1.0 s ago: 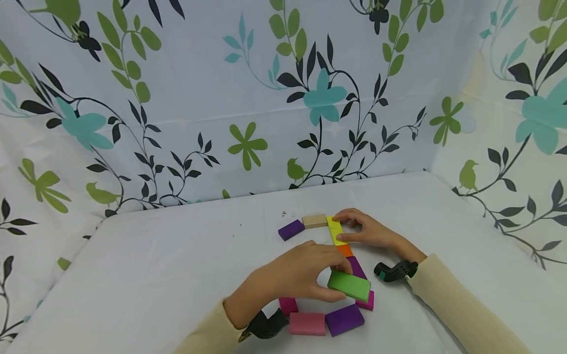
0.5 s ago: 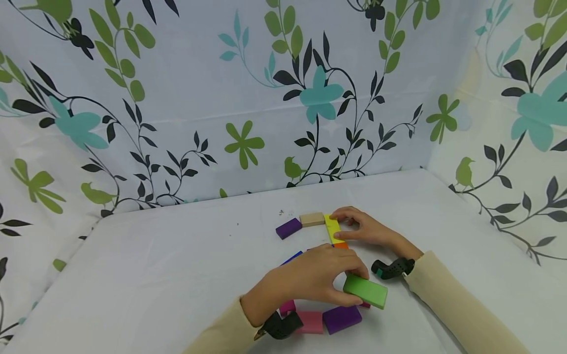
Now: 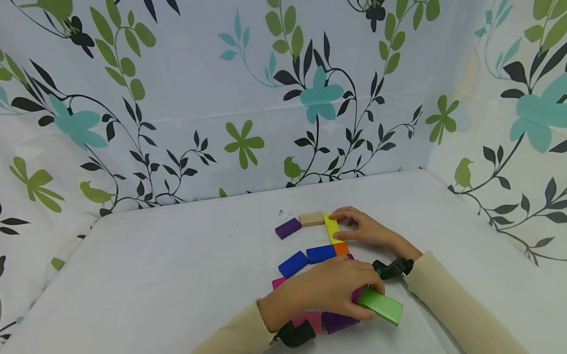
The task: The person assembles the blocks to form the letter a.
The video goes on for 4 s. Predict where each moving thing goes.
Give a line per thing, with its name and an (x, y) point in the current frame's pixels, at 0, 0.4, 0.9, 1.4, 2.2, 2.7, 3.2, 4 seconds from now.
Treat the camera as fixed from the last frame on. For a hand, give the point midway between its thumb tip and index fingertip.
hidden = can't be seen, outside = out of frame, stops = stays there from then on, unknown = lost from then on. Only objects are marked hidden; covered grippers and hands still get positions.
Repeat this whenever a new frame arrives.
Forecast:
green rectangular block: (381, 306) (385, 309) (389, 308) (395, 307) (389, 308) stops
left hand: (371, 304) (376, 307) (381, 308) (386, 305) (381, 307) (381, 306) (380, 305) (365, 302)

